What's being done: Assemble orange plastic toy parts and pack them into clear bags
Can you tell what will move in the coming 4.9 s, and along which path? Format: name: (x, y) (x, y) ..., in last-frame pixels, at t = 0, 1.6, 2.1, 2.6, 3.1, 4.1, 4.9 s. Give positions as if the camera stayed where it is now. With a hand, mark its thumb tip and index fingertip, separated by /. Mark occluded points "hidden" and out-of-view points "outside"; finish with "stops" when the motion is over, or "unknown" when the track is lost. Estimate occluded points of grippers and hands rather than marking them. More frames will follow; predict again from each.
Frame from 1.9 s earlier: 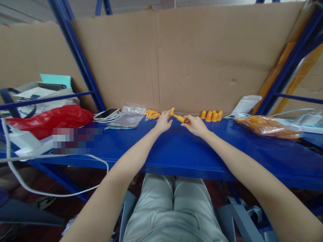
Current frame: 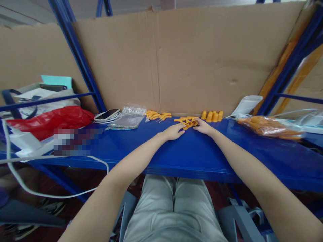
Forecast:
orange T-handle with metal spiral: (166, 116) (169, 121) (169, 121) (167, 121) (170, 121) (171, 126) (172, 126)
left hand: (185, 131)/(188, 128) (167, 125)/(168, 120) (168, 124)/(168, 120) (165, 123)/(167, 124) (170, 126)/(172, 120) (172, 127)/(173, 128) (173, 127)/(174, 129)

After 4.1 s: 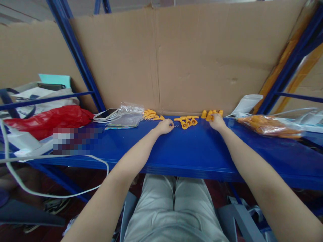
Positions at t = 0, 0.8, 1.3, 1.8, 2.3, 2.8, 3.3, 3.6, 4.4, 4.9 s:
orange T-handle with metal spiral: (171, 125) (172, 125) (171, 125) (165, 127) (164, 126) (168, 121) (170, 121) stops
orange plastic sleeve: (209, 117) (209, 117) (208, 120) (205, 120) (203, 121) (200, 121) (199, 117) (193, 119) (187, 119) (186, 119)
left hand: (172, 127)/(173, 128) (173, 127)/(174, 128) (172, 127)/(173, 128) (165, 130)/(162, 127) (160, 130)/(162, 129) (167, 125)/(166, 121) (170, 125)/(170, 120) stops

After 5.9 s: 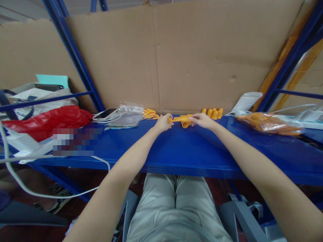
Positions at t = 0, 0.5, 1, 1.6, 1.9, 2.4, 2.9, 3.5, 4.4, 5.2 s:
right hand: (186, 118)/(187, 121) (187, 121)/(188, 118) (187, 116)/(188, 121) (186, 117)/(189, 122) (185, 119)/(188, 120) (186, 119)/(187, 118) (185, 117)/(191, 125) (186, 124)/(186, 117) stops

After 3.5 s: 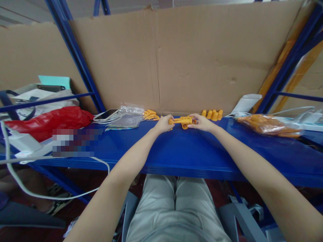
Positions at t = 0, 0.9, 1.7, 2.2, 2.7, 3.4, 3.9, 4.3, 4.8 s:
orange T-handle with metal spiral: (173, 122) (173, 121) (173, 122) (174, 120) (174, 120) (172, 118) (176, 111) (184, 115) (186, 117)
orange plastic sleeve: (187, 121) (187, 121) (187, 121) (188, 121) (187, 122) (185, 119) (187, 113) (189, 120) (188, 121)
left hand: (173, 125)/(174, 121) (175, 125)/(174, 121) (176, 126)/(175, 121) (176, 125)/(175, 120) (175, 123)/(176, 119) (171, 120)/(173, 116) (172, 118)/(171, 105) (175, 123)/(178, 115) (181, 131)/(184, 124)
right hand: (186, 125)/(187, 118) (188, 125)/(187, 120) (188, 126)/(187, 122) (187, 127)/(189, 125) (185, 125)/(192, 130) (185, 123)/(188, 118) (188, 117)/(191, 114) (190, 119)/(195, 120) (189, 122)/(192, 125)

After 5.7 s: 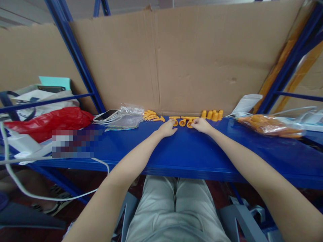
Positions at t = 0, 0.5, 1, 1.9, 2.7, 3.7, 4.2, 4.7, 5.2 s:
orange T-handle with metal spiral: (161, 119) (161, 119) (161, 119) (163, 120) hidden (165, 125) stops
left hand: (176, 129)/(177, 124) (177, 129)/(181, 125) (175, 127)/(180, 125) (160, 122)/(161, 120) unknown

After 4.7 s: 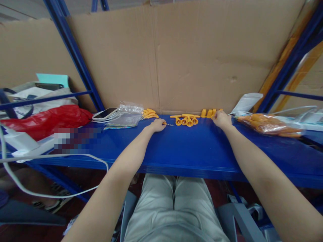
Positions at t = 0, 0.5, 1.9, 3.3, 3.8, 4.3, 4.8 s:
orange T-handle with metal spiral: (164, 124) (164, 123) (163, 122) (170, 121) stops
orange plastic sleeve: (214, 116) (212, 117) (204, 120) (194, 119) (194, 119) (193, 119) (189, 119)
left hand: (165, 126)/(166, 124) (164, 125)/(166, 124) (161, 125)/(161, 124) (169, 124)/(170, 119) (170, 124)/(170, 119) stops
right hand: (214, 117)/(213, 116) (216, 115)/(215, 112) (202, 124)/(201, 122) (195, 122)/(192, 117) (195, 122)/(192, 118) (195, 122)/(191, 117) (192, 122)/(186, 114)

